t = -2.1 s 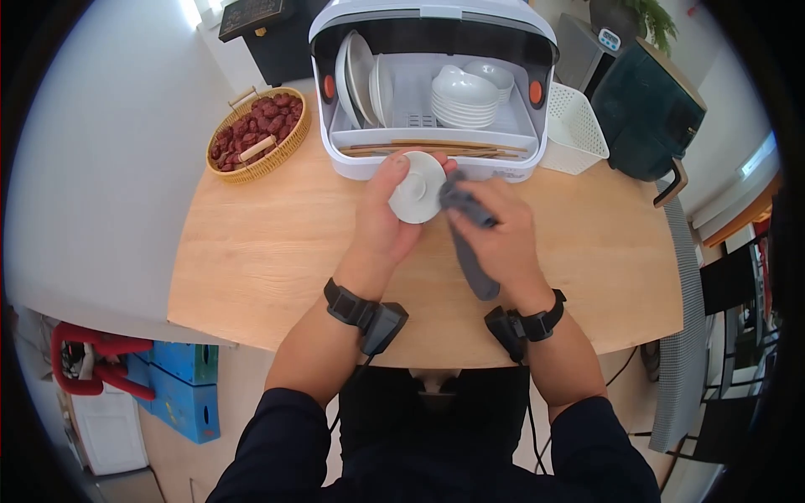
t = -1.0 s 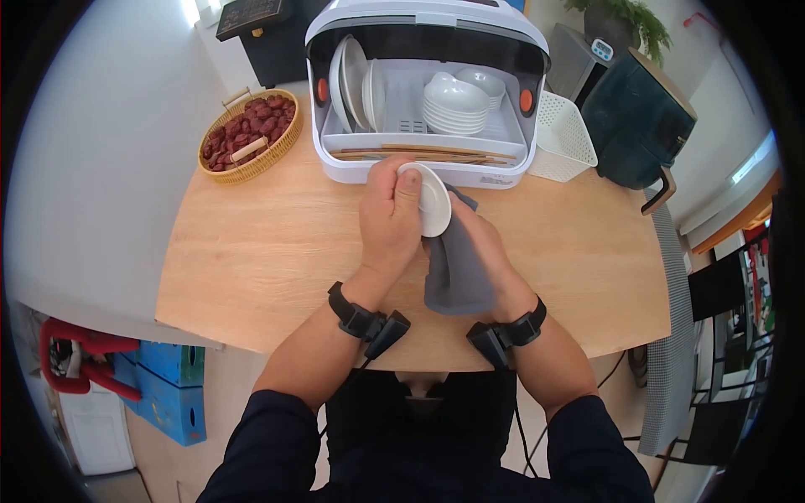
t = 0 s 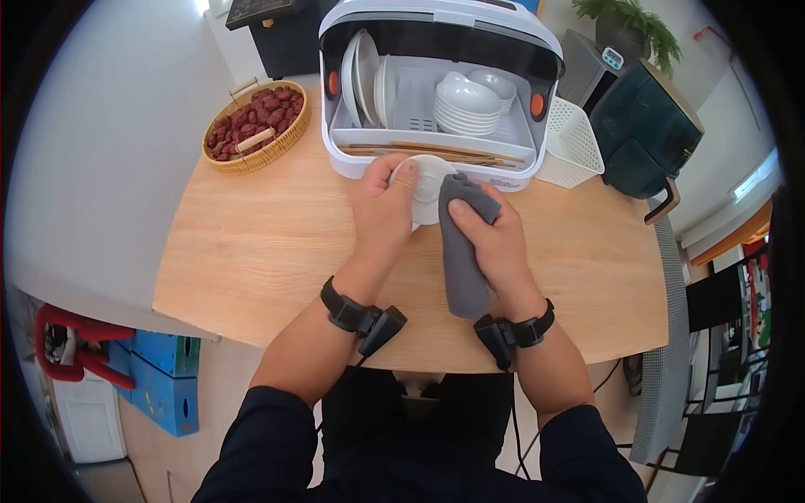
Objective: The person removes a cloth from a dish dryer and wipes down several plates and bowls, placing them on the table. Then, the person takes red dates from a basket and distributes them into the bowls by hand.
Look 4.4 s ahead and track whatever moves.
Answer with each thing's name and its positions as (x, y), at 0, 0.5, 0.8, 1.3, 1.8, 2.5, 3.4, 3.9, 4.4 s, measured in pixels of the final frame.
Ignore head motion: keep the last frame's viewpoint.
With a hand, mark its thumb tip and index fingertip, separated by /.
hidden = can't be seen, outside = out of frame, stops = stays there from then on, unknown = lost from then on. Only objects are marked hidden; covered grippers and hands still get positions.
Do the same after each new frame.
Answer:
gray cloth: (462, 243) (466, 224) (456, 219) (469, 216) (475, 238) (472, 242) (473, 241) (475, 239) (493, 227)
small white saucer: (428, 189) (432, 191) (440, 194) (456, 207) (349, 168) (344, 207) (353, 204) stops
medium white saucer: (385, 92) (385, 92) (385, 92) (385, 92) (385, 92) (385, 92) (398, 78) (393, 80) (434, 162)
left hand: (410, 161)/(415, 156) (398, 158)/(439, 157) (408, 163)/(445, 160) (423, 166)/(467, 173) (344, 141)/(347, 145) (338, 192)/(327, 191) (401, 95)/(380, 81) (368, 90)/(361, 71) (401, 174)/(402, 149)
right hand: (460, 197)/(452, 193) (464, 200)/(481, 170) (448, 216)/(456, 194) (464, 208)/(473, 189) (460, 210)/(469, 189) (457, 206)/(459, 197) (462, 206)/(466, 189) (466, 202)/(470, 187) (496, 179)/(487, 172)

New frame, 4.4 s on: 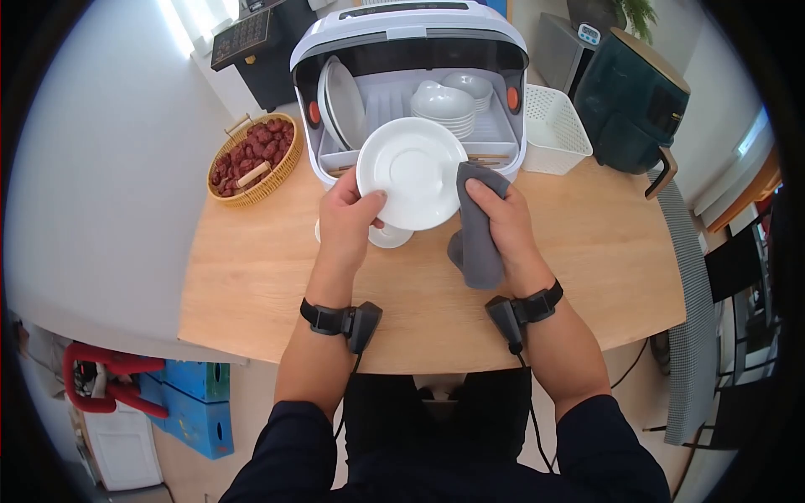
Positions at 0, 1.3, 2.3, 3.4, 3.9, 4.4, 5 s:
gray cloth: (477, 228) (436, 231) (436, 226) (487, 226) (405, 265) (432, 258) (411, 273)
medium white saucer: (411, 174) (429, 204) (439, 219) (423, 205) (411, 210) (391, 243) (406, 216)
left hand: (381, 190)/(380, 167) (379, 180)/(419, 174) (397, 187)/(435, 185) (377, 175)/(408, 170) (421, 217)/(431, 206) (435, 230)/(437, 193) (408, 213)/(417, 201)
right hand: (471, 181)/(464, 175) (440, 243)/(434, 224) (443, 233)/(435, 209) (485, 176)/(476, 168) (405, 276)/(393, 250) (427, 217)/(426, 208) (405, 275)/(403, 234)

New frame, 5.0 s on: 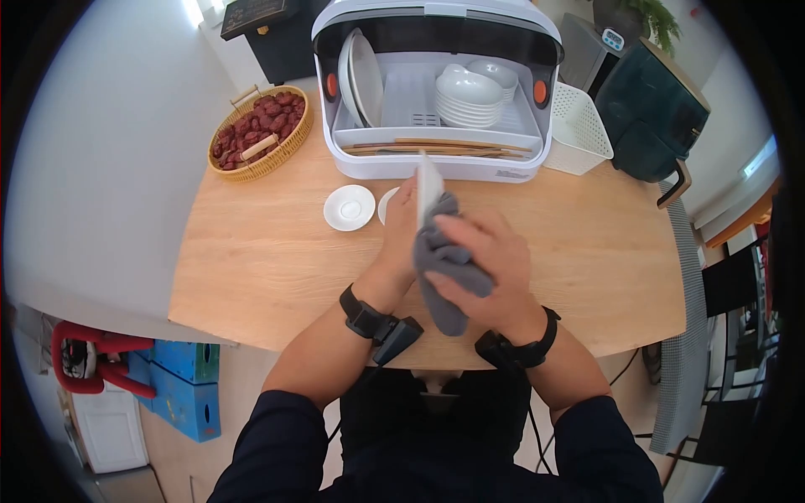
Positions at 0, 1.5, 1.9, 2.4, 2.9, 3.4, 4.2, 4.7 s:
gray cloth: (443, 264) (501, 216) (496, 219) (498, 220) (502, 223) (500, 224) (490, 214) (486, 219)
medium white saucer: (428, 201) (275, 195) (283, 203) (286, 208) stops
round white plate: (365, 78) (365, 78) (365, 78) (365, 78) (373, 64) (390, 57) (429, 156) (427, 168)
left hand: (431, 199)/(440, 187) (244, 200)/(256, 202) (262, 217)/(268, 227) (331, 122)/(323, 127) (381, 96)/(358, 100) (389, 87)/(375, 79) (391, 167)/(399, 163) (387, 168)/(404, 152)
right hand: (433, 265)/(439, 221) (497, 172)/(486, 168) (487, 178)/(479, 181) (487, 179)/(480, 180) (490, 182)/(481, 178) (490, 181)/(478, 177) (487, 180)/(496, 162) (477, 188)/(485, 168)

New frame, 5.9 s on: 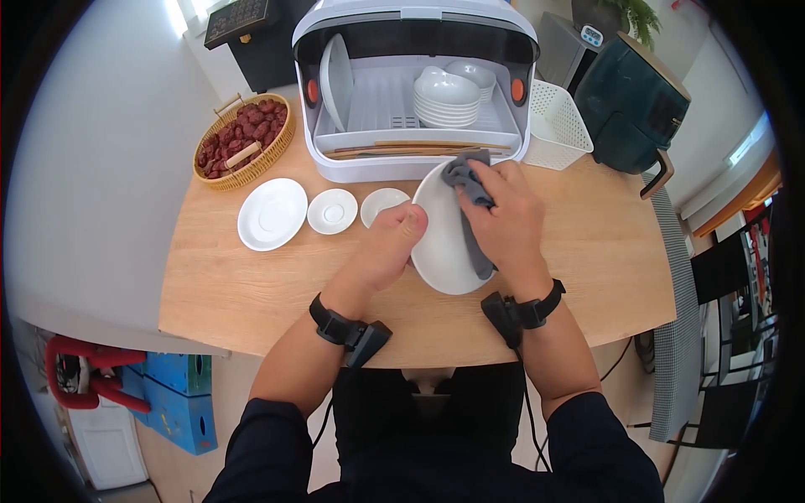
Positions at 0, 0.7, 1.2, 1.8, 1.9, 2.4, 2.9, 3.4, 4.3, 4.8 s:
gray cloth: (469, 195) (458, 210) (429, 230) (489, 208) (486, 250) (460, 228) (406, 260) (475, 229) (471, 232) (480, 205)
round white plate: (453, 226) (418, 188) (451, 215) (409, 174) (424, 183) (398, 207) (409, 207) (412, 218) (389, 172) (410, 180)
left hand: (413, 207)/(440, 217) (353, 164)/(392, 157) (389, 190)/(430, 193) (349, 163)/(373, 158) (373, 170)/(392, 169) (393, 195)/(436, 209) (430, 227)/(445, 208) (391, 204)/(435, 213) (328, 161)/(334, 170) (353, 164)/(392, 156)
right hand: (467, 191)/(473, 165) (462, 215)/(460, 195) (433, 227)/(421, 197) (496, 161)/(479, 153) (489, 168)/(460, 161) (452, 195)/(461, 163) (412, 261)/(412, 216) (480, 175)/(466, 171) (470, 175)/(450, 180) (476, 170)/(478, 156)

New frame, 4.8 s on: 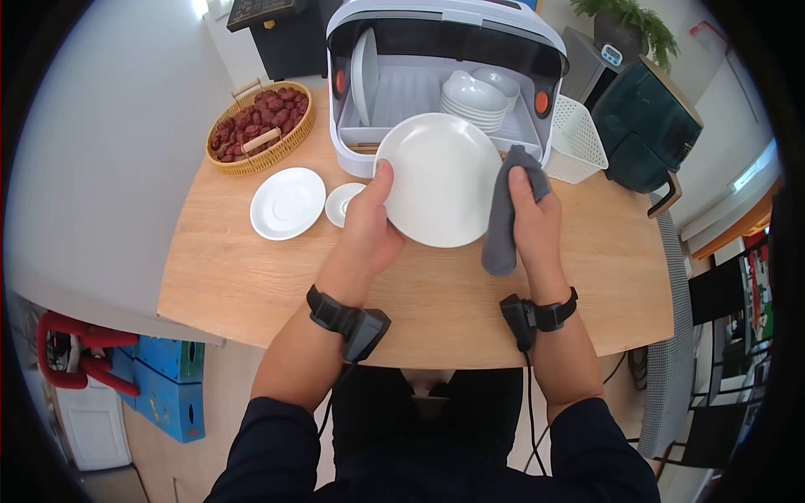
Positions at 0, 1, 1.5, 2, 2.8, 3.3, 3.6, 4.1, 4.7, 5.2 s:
gray cloth: (504, 211) (448, 245) (461, 208) (500, 229) (484, 242) (487, 240) (488, 238) (488, 236) (520, 219) (495, 205)
round white plate: (439, 180) (441, 190) (466, 239) (353, 153) (212, 211) stops
pale blue square plate: (364, 75) (364, 75) (364, 75) (364, 75) (364, 75) (364, 75) (379, 59) (385, 62) (451, 160) (452, 181)
left hand: (386, 158)/(421, 155) (382, 157)/(423, 157) (423, 178)/(454, 189) (288, 161)/(309, 144) (197, 239)/(198, 236) (300, 150)/(294, 143) (387, 79)/(358, 81) (364, 71)/(352, 70) (404, 172)/(407, 162) (420, 187)/(434, 180)
right hand: (504, 177)/(505, 163) (456, 259)/(446, 239) (477, 217)/(470, 192) (488, 202)/(491, 183) (472, 212)/(475, 193) (474, 211)/(475, 192) (476, 209)/(478, 189) (476, 211)/(477, 192) (523, 168)/(512, 162) (498, 192)/(510, 175)

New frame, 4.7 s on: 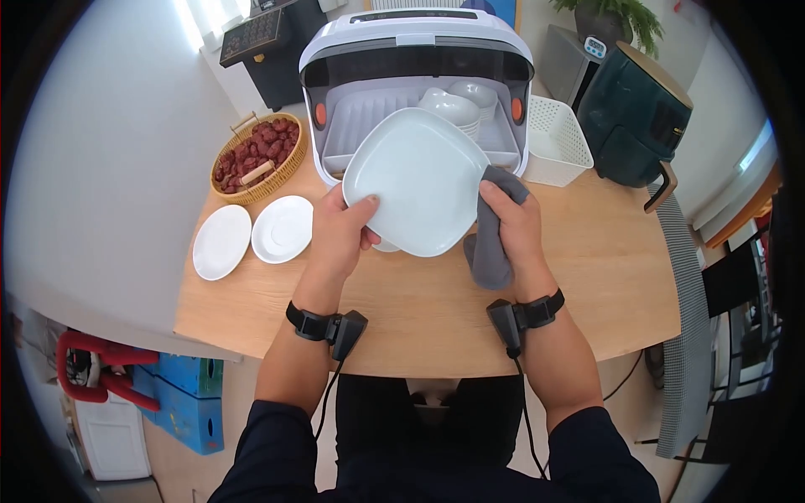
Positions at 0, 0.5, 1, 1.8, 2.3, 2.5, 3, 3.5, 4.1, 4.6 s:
gray cloth: (491, 230) (463, 219) (473, 203) (448, 233) (437, 221) (409, 271) (493, 262) (448, 262) (461, 237) (472, 232)
pale blue square plate: (415, 181) (408, 202) (432, 240) (403, 201) (431, 254) (422, 213) (415, 202) (406, 230) (377, 228) (402, 246)
left hand: (373, 197)/(378, 187) (385, 211)/(404, 201) (405, 224)/(430, 226) (355, 189)/(389, 183) (408, 217)/(438, 229) (386, 206)/(418, 214) (368, 194)/(396, 189) (386, 213)/(399, 210) (390, 211)/(447, 259) (390, 218)/(447, 260)
right hand: (489, 180)/(481, 175) (465, 206)/(475, 189) (476, 209)/(477, 188) (450, 244)/(450, 233) (450, 228)/(438, 205) (421, 264)/(403, 248) (501, 176)/(468, 172) (445, 239)/(435, 197) (447, 218)/(467, 189) (466, 221)/(474, 187)

